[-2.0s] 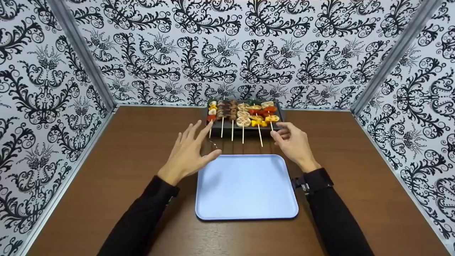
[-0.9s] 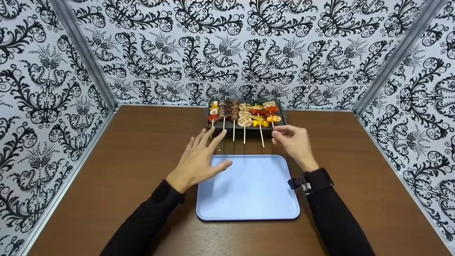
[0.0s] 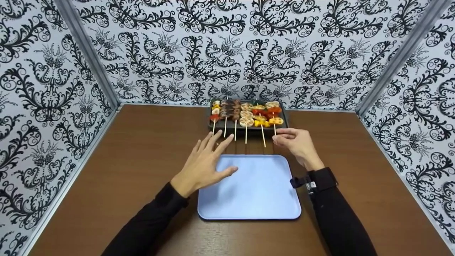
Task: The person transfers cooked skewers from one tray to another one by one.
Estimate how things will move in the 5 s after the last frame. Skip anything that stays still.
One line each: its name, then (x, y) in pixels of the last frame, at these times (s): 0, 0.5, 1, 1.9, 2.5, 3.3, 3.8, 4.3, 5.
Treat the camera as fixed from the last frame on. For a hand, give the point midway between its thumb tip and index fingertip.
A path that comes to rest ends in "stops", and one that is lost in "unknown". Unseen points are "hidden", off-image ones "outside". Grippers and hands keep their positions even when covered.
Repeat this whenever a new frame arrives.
lotus root, tomato and mushroom skewer: (274, 114) (274, 114) (274, 114) (277, 114) (278, 115) (279, 117) (276, 121) (273, 130) (268, 150)
left hand: (235, 154) (230, 151) (222, 149) (211, 153) (206, 160) (205, 171) stops
right hand: (276, 136) (277, 137) (277, 138) (278, 138) (279, 139) (281, 145) (281, 154) (281, 166) (283, 188)

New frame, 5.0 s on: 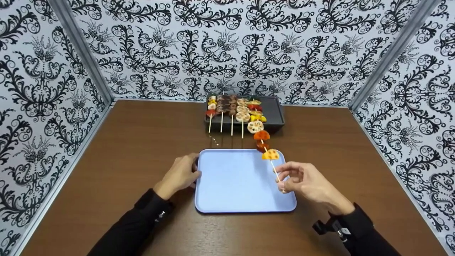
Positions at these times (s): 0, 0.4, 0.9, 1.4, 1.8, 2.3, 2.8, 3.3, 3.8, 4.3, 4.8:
lotus root, tomato and mushroom skewer: (264, 144) (260, 153) (253, 162) (250, 165) (257, 167) (269, 169) (277, 171) stops
right hand: (279, 181) (279, 190) (276, 198) (273, 200) (280, 202) (287, 204) (292, 207) (290, 208) (283, 201) (284, 204) (284, 205)

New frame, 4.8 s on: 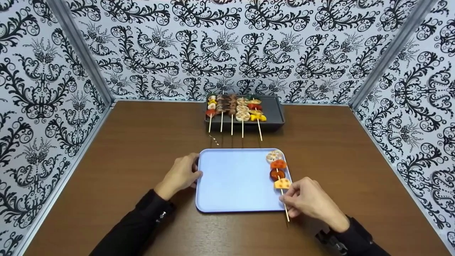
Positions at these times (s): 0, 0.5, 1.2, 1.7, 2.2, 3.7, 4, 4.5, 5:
right hand: (285, 203) (286, 201) (286, 168) (277, 146) (266, 132) (260, 132) stops

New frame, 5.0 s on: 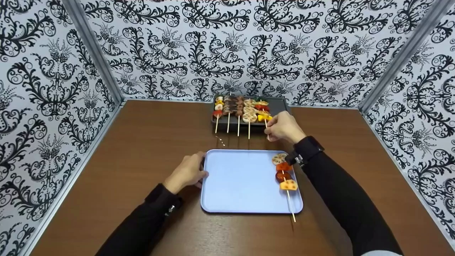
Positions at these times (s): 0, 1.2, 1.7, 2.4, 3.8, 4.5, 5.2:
green, red and yellow pepper skewer: (262, 110) (264, 109) (266, 113) (266, 124) (267, 150) (269, 162) (267, 166)
right hand: (268, 133) (269, 132) (272, 138) (274, 151) (278, 184) (281, 195) (278, 200)

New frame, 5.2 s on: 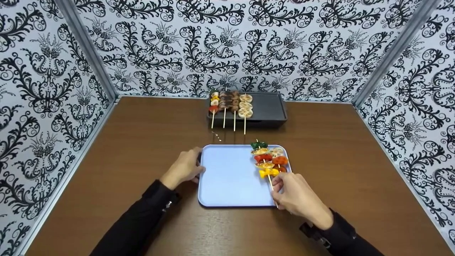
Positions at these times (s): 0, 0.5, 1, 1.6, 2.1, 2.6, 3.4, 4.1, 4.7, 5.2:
right hand: (274, 193) (275, 197) (270, 197) (268, 195) (271, 183) (272, 164) (264, 141) (251, 128) (245, 123) (243, 123)

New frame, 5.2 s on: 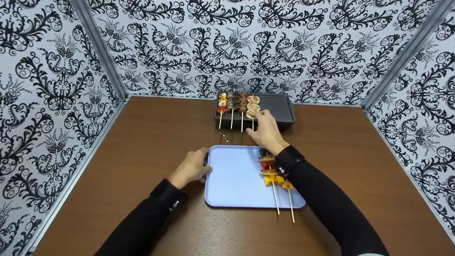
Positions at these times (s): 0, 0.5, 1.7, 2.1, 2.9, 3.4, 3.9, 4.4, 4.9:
right hand: (251, 124) (254, 127) (256, 125) (257, 128) (258, 130) (258, 129) (260, 129) (261, 132) (260, 136)

